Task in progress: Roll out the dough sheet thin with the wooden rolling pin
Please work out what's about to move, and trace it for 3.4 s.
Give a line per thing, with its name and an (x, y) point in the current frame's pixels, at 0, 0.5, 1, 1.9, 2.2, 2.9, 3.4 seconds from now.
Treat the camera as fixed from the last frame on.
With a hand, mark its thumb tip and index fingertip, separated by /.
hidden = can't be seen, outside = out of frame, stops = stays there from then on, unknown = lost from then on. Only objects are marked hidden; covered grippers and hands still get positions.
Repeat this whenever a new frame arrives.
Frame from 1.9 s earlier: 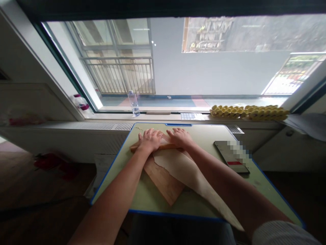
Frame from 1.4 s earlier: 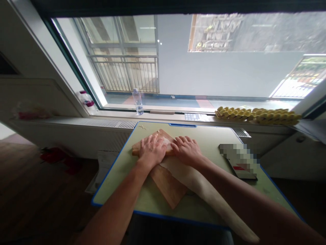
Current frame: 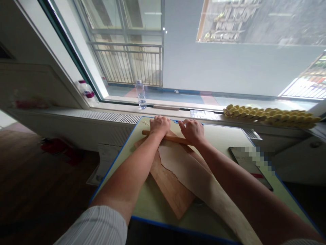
wooden rolling pin: (170, 137) (167, 144) (167, 145) (170, 134) (170, 135) (165, 154) (170, 164)
dough sheet: (196, 177) (193, 175) (193, 176) (196, 179) (197, 178) (178, 168) (192, 179)
left hand: (169, 119)/(166, 122) (166, 131)/(164, 128) (162, 138)/(161, 133) (166, 122)/(165, 121) (166, 124)/(164, 122) (156, 157)/(157, 151) (171, 169)/(172, 159)
right hand: (180, 122)/(183, 125) (176, 139)/(177, 137) (172, 145)/(179, 137) unknown

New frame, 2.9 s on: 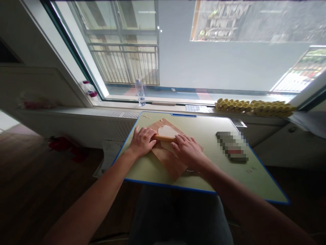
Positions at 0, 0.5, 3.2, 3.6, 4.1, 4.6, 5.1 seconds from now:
wooden rolling pin: (163, 138) (167, 146) (169, 133) (170, 133) (169, 142) (168, 148) (171, 137)
dough sheet: (174, 148) (185, 155) (193, 157) (193, 157) (185, 154) (187, 145) (184, 153)
left hand: (156, 141)/(156, 137) (169, 148)/(169, 142) (175, 117)/(173, 117) (175, 118)/(172, 118) (174, 134)/(174, 128) (168, 154)/(172, 146) (170, 141)/(174, 138)
right hand: (172, 142)/(174, 139) (185, 140)/(185, 135) (184, 120)/(184, 120) (184, 123)/(184, 121) (182, 138)/(185, 132) (181, 158)/(183, 147) (177, 137)/(178, 131)

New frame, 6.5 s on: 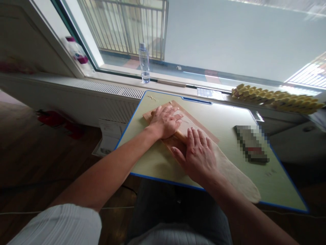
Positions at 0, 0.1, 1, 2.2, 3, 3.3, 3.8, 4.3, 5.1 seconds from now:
wooden rolling pin: (176, 134) (175, 135) (180, 127) (177, 130) (173, 122) (174, 117) (176, 112) (176, 113) (170, 127)
dough sheet: (210, 150) (211, 150) (192, 141) (205, 145) (190, 144) (193, 145) (198, 150) (198, 149) (206, 150)
left hand: (180, 121)/(183, 116) (179, 122)/(182, 117) (190, 112)/(191, 108) (182, 115)/(182, 110) (173, 110)/(172, 107) (176, 101)/(174, 102) (180, 92)/(176, 94) (179, 94)/(175, 96) (167, 119)/(167, 111)
right hand: (172, 147)/(187, 128) (171, 149)/(185, 130) (187, 131)/(194, 121) (183, 140)/(188, 128) (183, 119)/(187, 113) (183, 110)/(187, 108) (187, 100)/(192, 103) (188, 103)/(191, 105) (171, 139)/(179, 126)

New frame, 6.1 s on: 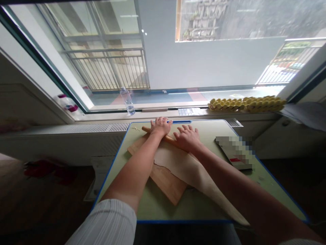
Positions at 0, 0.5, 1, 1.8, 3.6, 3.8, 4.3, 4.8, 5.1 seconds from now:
wooden rolling pin: (167, 137) (166, 139) (156, 145) (159, 134) hidden (203, 146) stops
dough sheet: (190, 171) (188, 170) (197, 171) (181, 162) (188, 155) (180, 138) (165, 112) (160, 102) (187, 119)
left hand: (172, 120)/(169, 120) (170, 122)/(167, 123) (153, 139)/(154, 133) (150, 146)/(149, 138) (220, 164)/(212, 153) (206, 133)/(195, 125) (174, 79)/(169, 77) (166, 50)/(169, 50) (185, 158)/(183, 148)
right hand: (176, 132)/(178, 129) (175, 134)/(176, 133) (156, 157)/(164, 144) (168, 138)/(172, 136) unknown

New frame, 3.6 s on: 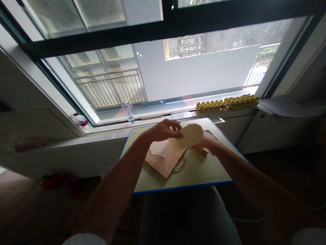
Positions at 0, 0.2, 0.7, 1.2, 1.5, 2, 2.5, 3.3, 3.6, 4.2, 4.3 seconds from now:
dough sheet: (174, 144) (166, 131) (153, 114) (147, 107) (168, 117) (156, 107) (158, 144) (159, 148) (162, 150) (161, 157) (160, 157)
wooden cutting board: (164, 152) (164, 152) (164, 152) (164, 152) (164, 152) (164, 152) (164, 152) (164, 152) (160, 153) (161, 160) (161, 161)
left hand: (184, 138)/(182, 134) (172, 120)/(169, 118) (151, 93)/(149, 93) (143, 82)/(146, 81) (164, 138)/(166, 135) (146, 121)/(147, 123) (136, 136)/(138, 134) (136, 140)/(136, 130) (134, 142)/(134, 138) (135, 159)/(135, 156) (135, 162)/(134, 158)

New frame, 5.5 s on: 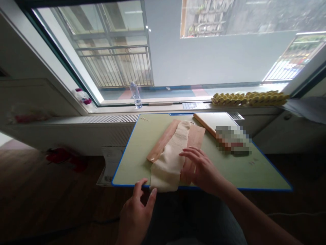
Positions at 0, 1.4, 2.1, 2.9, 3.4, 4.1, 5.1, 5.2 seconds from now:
wooden rolling pin: (210, 131) (210, 131) (210, 131) (212, 131) (175, 131) (174, 143) (175, 135) (176, 135)
dough sheet: (172, 155) (174, 148) (177, 144) (177, 151) stops
left hand: (154, 189)/(148, 181) (158, 165)/(156, 160) (167, 156)/(172, 147) (173, 164)/(174, 164) (156, 114)/(158, 113) (162, 140)/(163, 133) (164, 130)/(161, 124) (164, 130)/(161, 124)
right hand: (184, 168)/(179, 157) (189, 158)/(185, 151) (189, 156)/(187, 157) (211, 135)/(215, 129) (192, 139)/(189, 135) (185, 137)/(186, 131) (182, 128)/(185, 121) (182, 128)/(184, 121)

